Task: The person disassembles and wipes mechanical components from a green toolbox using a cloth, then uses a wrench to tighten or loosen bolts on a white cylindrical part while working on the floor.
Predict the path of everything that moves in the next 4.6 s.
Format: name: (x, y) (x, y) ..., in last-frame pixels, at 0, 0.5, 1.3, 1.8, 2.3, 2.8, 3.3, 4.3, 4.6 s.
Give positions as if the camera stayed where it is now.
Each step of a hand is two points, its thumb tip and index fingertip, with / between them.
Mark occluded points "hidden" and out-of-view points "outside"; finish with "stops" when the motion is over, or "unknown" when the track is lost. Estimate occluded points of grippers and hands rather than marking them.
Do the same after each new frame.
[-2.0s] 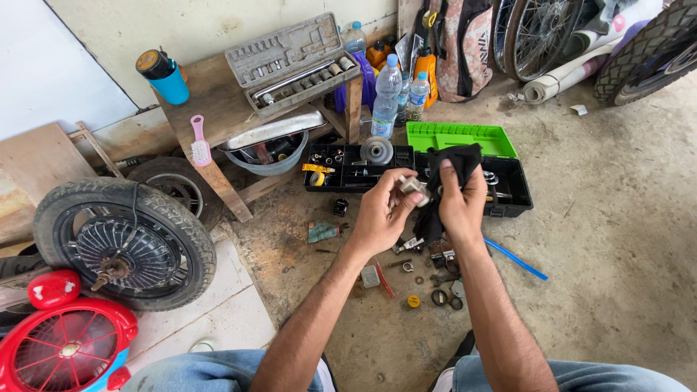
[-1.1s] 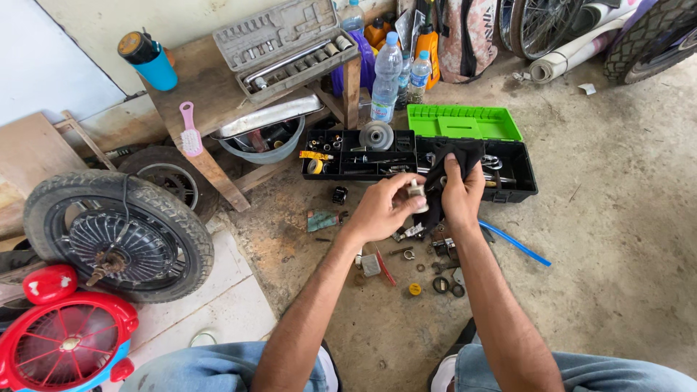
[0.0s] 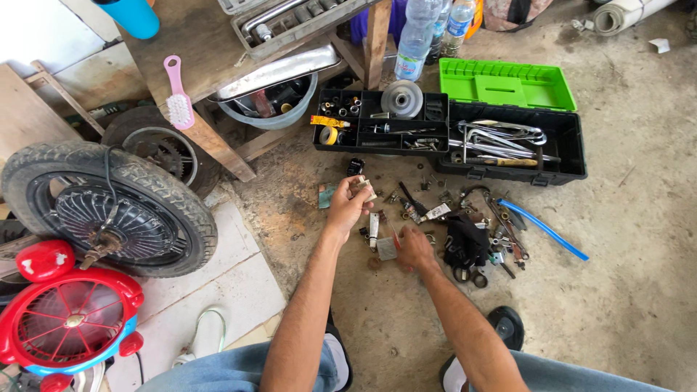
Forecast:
small white cylindrical mesh filter: (364, 188) (364, 182) (394, 143) (399, 145) (402, 144) (407, 147) (439, 159) (400, 135) (394, 137)
toothbrush with red handle: (397, 241) (415, 231) (441, 180) (454, 186) (439, 205) (421, 222) (499, 209) (484, 193) (432, 215)
left hand: (369, 188)/(365, 180) (366, 180)/(365, 175) (386, 143)/(397, 123) (390, 146)/(405, 126) (393, 145)/(408, 124) (399, 150)/(415, 124) (435, 171)/(431, 143) (396, 150)/(393, 119) (395, 151)/(393, 120)
right hand: (396, 248)/(402, 234) (415, 236)/(420, 235) (446, 169)/(428, 172) (458, 171)/(442, 171) (453, 179)/(435, 177) (447, 186)/(430, 182) (440, 181)/(447, 159) (475, 163)/(456, 185) (440, 178)/(430, 198)

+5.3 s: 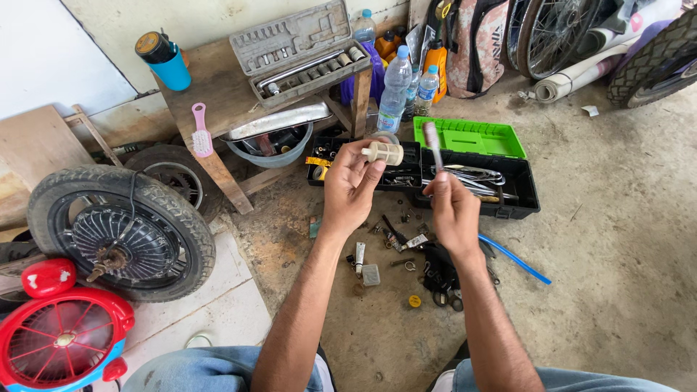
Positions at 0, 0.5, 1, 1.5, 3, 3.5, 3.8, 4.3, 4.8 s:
small white cylindrical mesh filter: (384, 154) (374, 157) (377, 159) (379, 158) (426, 165) (397, 151) (391, 155) (378, 162) (370, 186)
toothbrush with red handle: (439, 164) (402, 179) (403, 184) (403, 184) (470, 157) (412, 184) (422, 177) (437, 169) (395, 269)
left hand: (383, 162)/(380, 142) (363, 158)/(378, 145) (368, 158)/(384, 147) (368, 156)/(388, 147) (423, 180)/(420, 155) (396, 166)/(386, 141) (394, 166)/(385, 143) (380, 171)/(371, 157) (372, 193)/(359, 186)
right hand: (442, 176)/(428, 195) (408, 191)/(398, 207) (413, 191)/(403, 212) (412, 190)/(406, 212) (456, 174)/(445, 168) (423, 186)/(427, 208) (430, 183)/(430, 204) (444, 181)/(436, 193) (397, 278)/(399, 276)

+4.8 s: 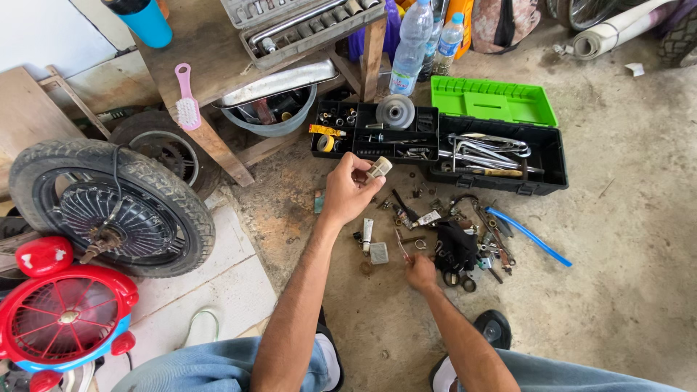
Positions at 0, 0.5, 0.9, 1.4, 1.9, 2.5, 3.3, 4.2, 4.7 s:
small white cylindrical mesh filter: (379, 169) (389, 175) (401, 179) (408, 172) (433, 172) (432, 172) (438, 184) (404, 175) (384, 169)
black cloth: (455, 246) (450, 236) (459, 226) (465, 208) (460, 222) (525, 332) (573, 270) (484, 346) outside
toothbrush with red handle: (404, 250) (399, 274) stops
left hand: (382, 176)/(367, 168) (393, 183)/(378, 175) (402, 188)/(393, 173) (410, 182)/(406, 163) (437, 184)/(430, 165) (435, 179)/(438, 155) (435, 195)/(440, 174) (457, 207)/(445, 207) (365, 148)/(385, 164)
right hand: (405, 259)/(408, 256) (430, 253)/(459, 221) (452, 236)/(468, 219) (469, 199)/(457, 194) (451, 157)/(432, 161) (469, 198)/(484, 155) (518, 174)/(521, 157) (466, 190)/(457, 175) (489, 199)/(507, 160)

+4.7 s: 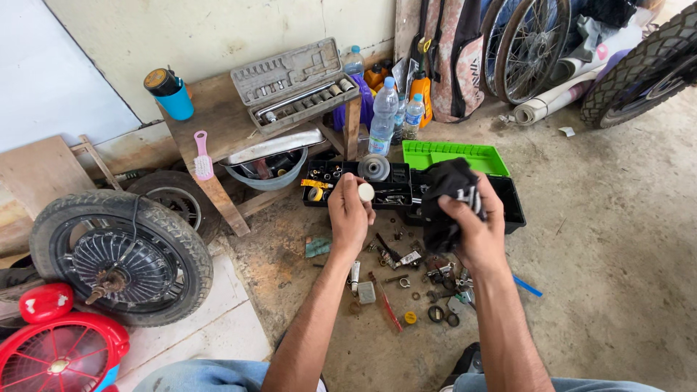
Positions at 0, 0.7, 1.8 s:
small white cylindrical mesh filter: (365, 193) hidden (400, 198)
black cloth: (448, 200) (413, 220) (429, 214)
left hand: (349, 177)/(366, 189) (393, 195)/(385, 206) (405, 206)/(401, 192)
right hand: (440, 201)/(448, 174) (408, 206)/(407, 197) (422, 204)/(433, 191)

